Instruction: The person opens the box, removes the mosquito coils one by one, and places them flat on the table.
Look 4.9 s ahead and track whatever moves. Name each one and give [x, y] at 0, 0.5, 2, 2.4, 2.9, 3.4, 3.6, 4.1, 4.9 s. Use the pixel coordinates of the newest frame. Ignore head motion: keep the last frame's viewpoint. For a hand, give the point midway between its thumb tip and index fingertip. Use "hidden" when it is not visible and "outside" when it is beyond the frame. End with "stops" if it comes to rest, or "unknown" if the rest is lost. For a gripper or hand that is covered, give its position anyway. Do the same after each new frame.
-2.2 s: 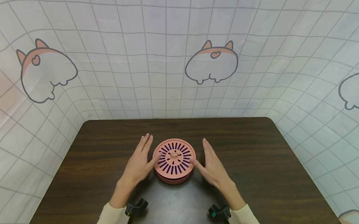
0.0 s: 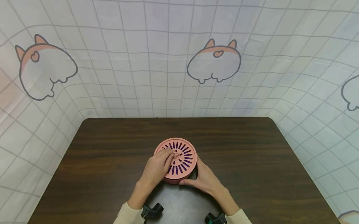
pink slotted round lid: [176, 157] [175, 156] [136, 146] [130, 149] [129, 151] stops
left hand: [174, 152] [173, 151] [136, 142] [129, 144] [128, 147] [129, 148] [128, 148] [130, 147] [141, 147]

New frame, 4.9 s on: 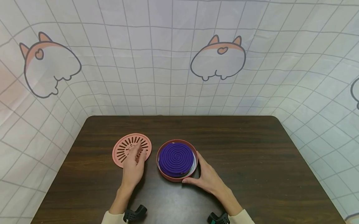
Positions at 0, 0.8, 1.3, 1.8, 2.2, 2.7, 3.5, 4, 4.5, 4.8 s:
left hand: [144, 145] [157, 152] stops

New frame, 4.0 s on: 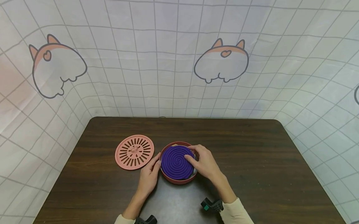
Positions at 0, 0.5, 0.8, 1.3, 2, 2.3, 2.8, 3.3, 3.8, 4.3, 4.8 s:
purple mosquito coil: [178, 161] [179, 160] [179, 160] [179, 160] [184, 151] [189, 143] [197, 134] [202, 129] [203, 128] [205, 127] [207, 127]
right hand: [186, 151] [186, 151] [186, 154] [187, 155] [194, 146] [199, 140] [205, 133] [209, 128] [210, 127] [211, 126] [213, 127]

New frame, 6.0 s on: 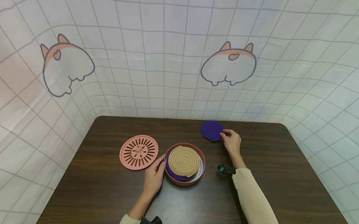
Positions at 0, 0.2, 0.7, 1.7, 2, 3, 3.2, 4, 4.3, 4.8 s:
right hand: [219, 131] [219, 131] [220, 132] [221, 129] [220, 130] [211, 132] [209, 133] [200, 138] [197, 141] [192, 147]

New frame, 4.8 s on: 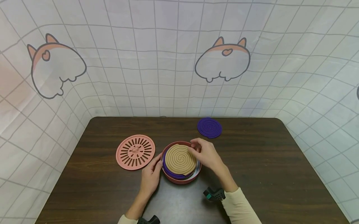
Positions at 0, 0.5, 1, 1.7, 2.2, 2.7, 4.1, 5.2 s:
tan mosquito coil: [181, 159] [181, 159] [180, 159] [180, 159] [181, 159] [180, 161] [181, 160] [189, 145]
right hand: [189, 145] [187, 147] [186, 149] [187, 148] [187, 150] [188, 151] [189, 151] [198, 140]

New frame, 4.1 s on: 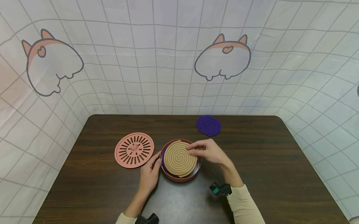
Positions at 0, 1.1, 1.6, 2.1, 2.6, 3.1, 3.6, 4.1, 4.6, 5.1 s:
tan mosquito coil: [180, 158] [188, 143] [194, 138] [199, 133] [206, 126] [215, 123] [223, 122] [229, 123] [233, 124] [235, 126]
right hand: [188, 150] [197, 138] [203, 134] [208, 131] [215, 126] [223, 123] [230, 122] [235, 123] [238, 126] [239, 127]

